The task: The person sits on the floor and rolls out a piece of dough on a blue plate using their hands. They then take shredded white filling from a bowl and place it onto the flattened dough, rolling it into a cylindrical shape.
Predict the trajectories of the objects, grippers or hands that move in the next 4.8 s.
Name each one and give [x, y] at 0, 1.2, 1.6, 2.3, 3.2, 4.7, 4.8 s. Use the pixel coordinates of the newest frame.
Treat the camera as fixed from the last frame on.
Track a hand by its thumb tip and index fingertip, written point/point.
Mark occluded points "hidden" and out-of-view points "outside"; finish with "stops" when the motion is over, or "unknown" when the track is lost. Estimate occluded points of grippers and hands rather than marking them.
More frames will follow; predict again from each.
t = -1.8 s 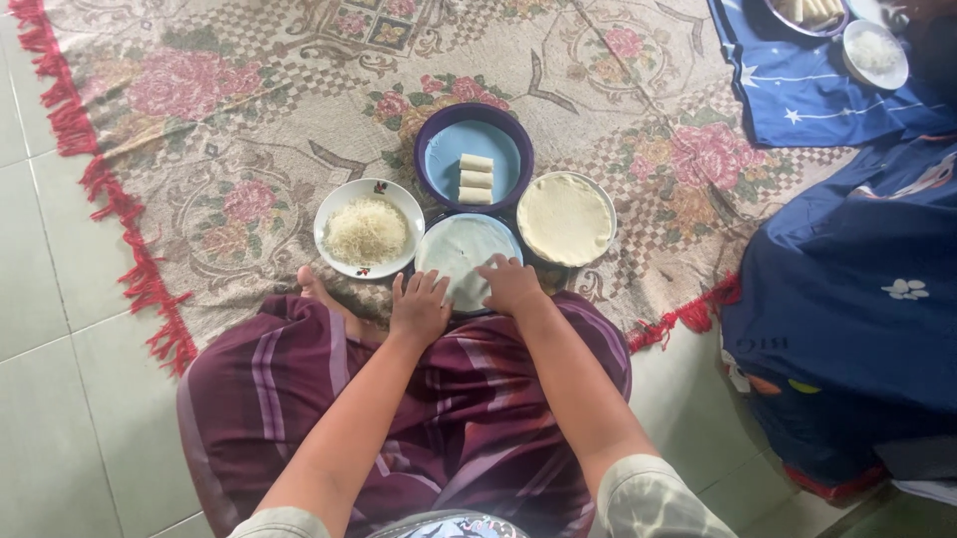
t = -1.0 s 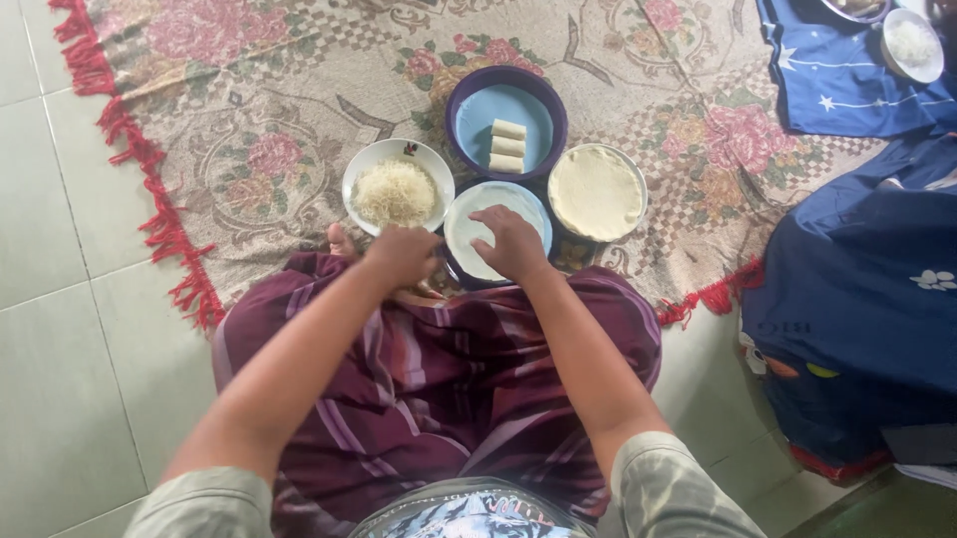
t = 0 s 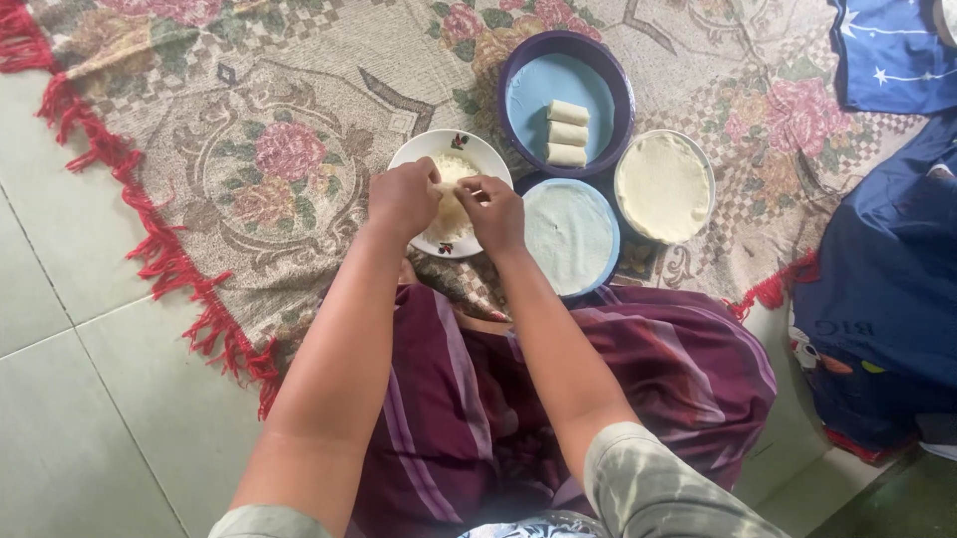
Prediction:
clump of shredded white filling: hidden hidden hidden [455, 186] [476, 177] [590, 223] [595, 241]
left hand: [435, 192]/[433, 187] [427, 206]/[420, 185] [438, 225]/[436, 216] [451, 213]/[443, 169] [465, 182]/[469, 164] [589, 262]/[585, 198] [596, 266]/[592, 226]
right hand: [454, 187]/[458, 182] [463, 194]/[467, 191] [484, 178]/[490, 170] [478, 197]/[479, 183] [489, 190]/[496, 163] [590, 222]/[592, 207] [606, 241]/[603, 226]

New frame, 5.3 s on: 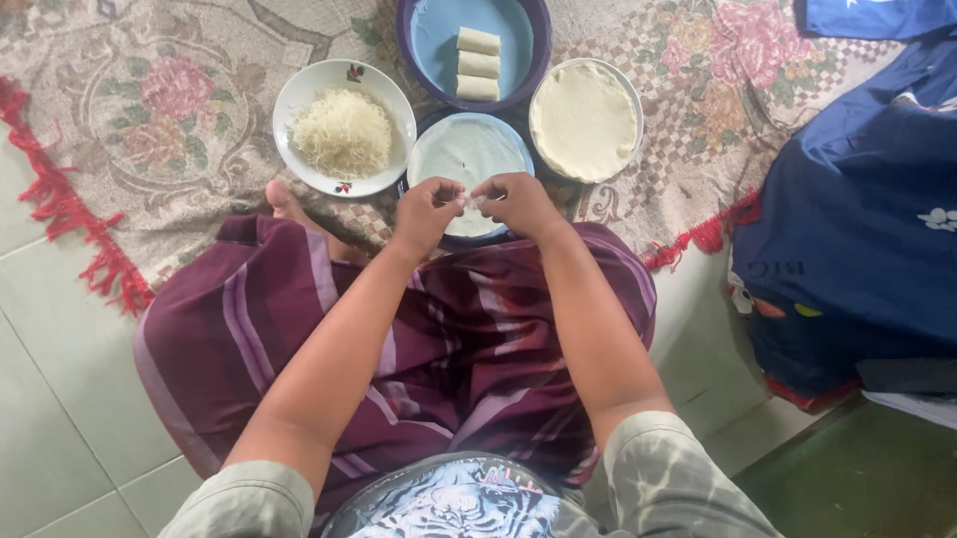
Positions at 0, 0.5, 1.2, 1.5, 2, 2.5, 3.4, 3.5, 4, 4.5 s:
left hand: [463, 200]/[463, 189] [468, 221]/[461, 196] [458, 217]/[457, 203] [456, 216]/[459, 207] [462, 227]/[459, 203] [470, 225]/[460, 191] [440, 200]/[428, 170] [396, 192]/[391, 162] [336, 156]/[330, 120] [327, 126]/[323, 125]
right hand: [480, 206]/[475, 193] [494, 217]/[488, 207] [485, 215]/[473, 207] [487, 213]/[477, 206] [487, 215]/[479, 206] [476, 196]/[487, 179] [453, 175]/[445, 137] [427, 160]/[416, 129] [349, 131]/[341, 109] [320, 113]/[319, 101]

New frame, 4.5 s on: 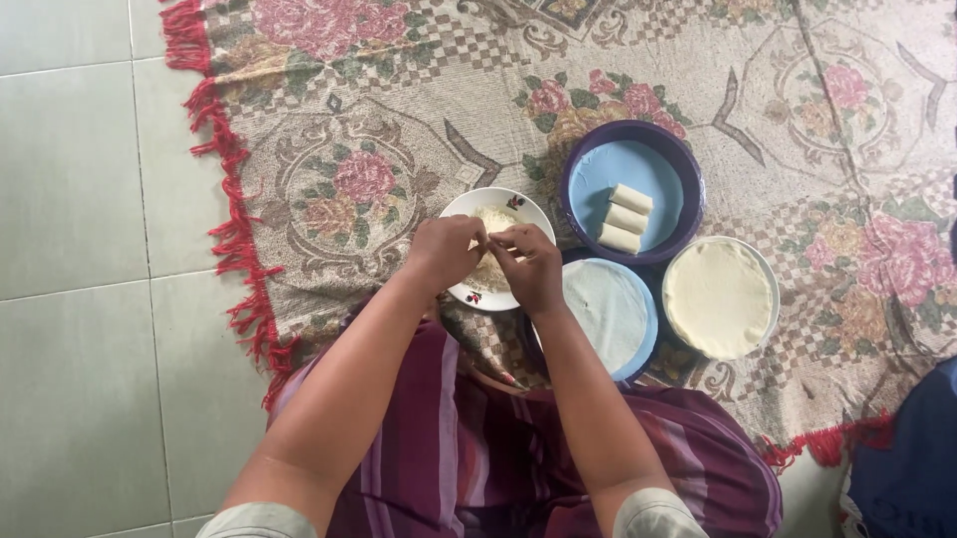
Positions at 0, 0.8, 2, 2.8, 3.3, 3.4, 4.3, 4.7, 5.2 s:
clump of shredded white filling: [566, 343] [566, 343] [566, 343] [566, 343] [566, 343] [566, 343] [577, 352] [588, 351] [588, 351]
pinch of shredded white filling: [489, 241] [498, 232] [497, 239] [598, 311] [647, 373] [632, 369] hidden hidden hidden
left hand: [483, 249]/[480, 246] [489, 239]/[493, 228] [492, 250]/[494, 240] [591, 319]/[588, 303] [645, 373]/[635, 359] [628, 370]/[621, 360] [584, 363]/[578, 349] [580, 378]/[583, 358] [577, 410]/[579, 372]
right hand: [487, 244]/[492, 235] [492, 261]/[498, 235] [501, 240]/[509, 234] [604, 318]/[611, 314] [660, 380]/[657, 366] [645, 382]/[643, 370] [609, 366]/[606, 359] [622, 366]/[621, 351] outside/[704, 536]

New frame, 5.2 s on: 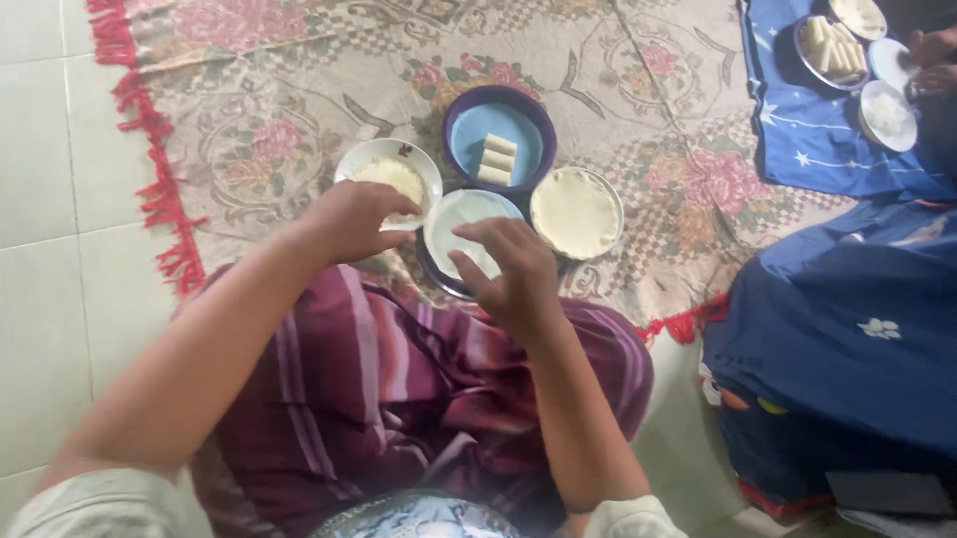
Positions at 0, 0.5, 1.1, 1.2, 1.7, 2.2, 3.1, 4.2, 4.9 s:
pinch of shredded white filling: hidden hidden [374, 178] [376, 182] [364, 162] [368, 162] [368, 159] [370, 157] [452, 192]
left hand: [415, 238]/[416, 213] [350, 187]/[351, 163] [366, 195]/[373, 177] [367, 197]/[373, 187] [364, 177]/[366, 154] [366, 174]/[365, 167] [364, 170]/[363, 169] [362, 172]/[365, 153] [450, 204]/[450, 195]
right hand: [449, 252]/[452, 232] [385, 168]/[393, 153] [381, 185]/[383, 167] [383, 180]/[382, 175] [371, 161]/[377, 153] [368, 161]/[375, 155] [371, 155]/[371, 148] [380, 151]/[387, 145] [450, 191]/[457, 182]

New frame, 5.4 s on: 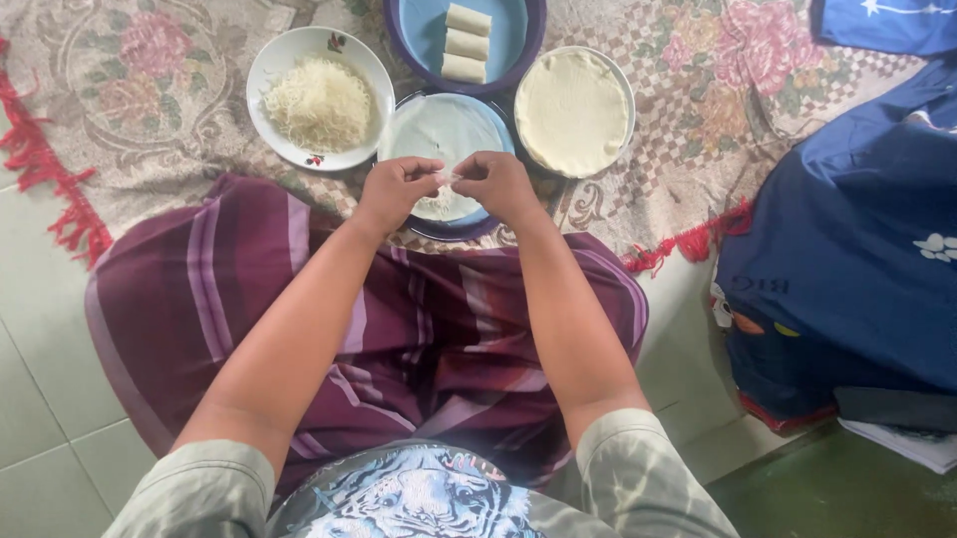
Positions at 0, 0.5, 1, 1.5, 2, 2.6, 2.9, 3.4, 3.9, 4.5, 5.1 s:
pinch of shredded white filling: hidden hidden hidden hidden hidden [303, 97] [284, 81] [283, 74] [293, 76] [282, 71] [294, 78]
left hand: [443, 181]/[443, 163] [427, 201]/[431, 187] [433, 203]/[435, 183] [352, 201]/[351, 173] [297, 128]/[286, 94] [299, 116]/[304, 90] [296, 107]/[285, 55] [283, 88]/[283, 84] [271, 84]/[276, 89] [285, 87]/[283, 61] [281, 78]/[278, 67]
right hand: [456, 184]/[456, 172] [459, 199]/[450, 185] [465, 182]/[460, 169] [407, 168]/[402, 150] [318, 114]/[314, 78] [304, 83]/[305, 70] [286, 70]/[291, 53] [288, 67]/[295, 50] [310, 77]/[314, 65] [294, 77]/[296, 61] [314, 93]/[306, 64]

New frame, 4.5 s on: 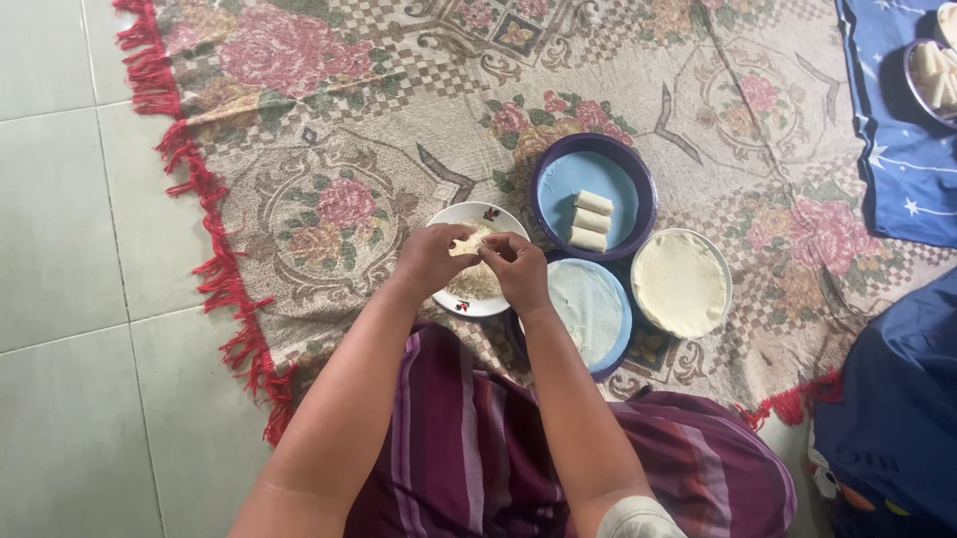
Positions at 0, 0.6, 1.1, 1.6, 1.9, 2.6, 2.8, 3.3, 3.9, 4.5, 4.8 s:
pinch of shredded white filling: [473, 245] [477, 248] [482, 251] [472, 246] [473, 247] [550, 300] [592, 342] [606, 355] hidden hidden hidden
left hand: [475, 258]/[474, 237] [469, 249]/[467, 240] [469, 251]/[466, 244] [470, 253]/[469, 247] [478, 260]/[480, 240] [557, 304]/[557, 302] [601, 341]/[601, 339] [603, 355]/[601, 346] [558, 351]/[564, 328] [557, 347]/[559, 336] [547, 348]/[545, 337]
right hand: [482, 250]/[484, 238] [490, 261]/[486, 238] [483, 262]/[485, 233] [473, 254]/[475, 238] [483, 248]/[488, 238] [557, 300]/[559, 287] [600, 345]/[601, 331] [626, 365]/[616, 353] [601, 360]/[591, 337] [607, 348]/[592, 325] [600, 357]/[586, 339]

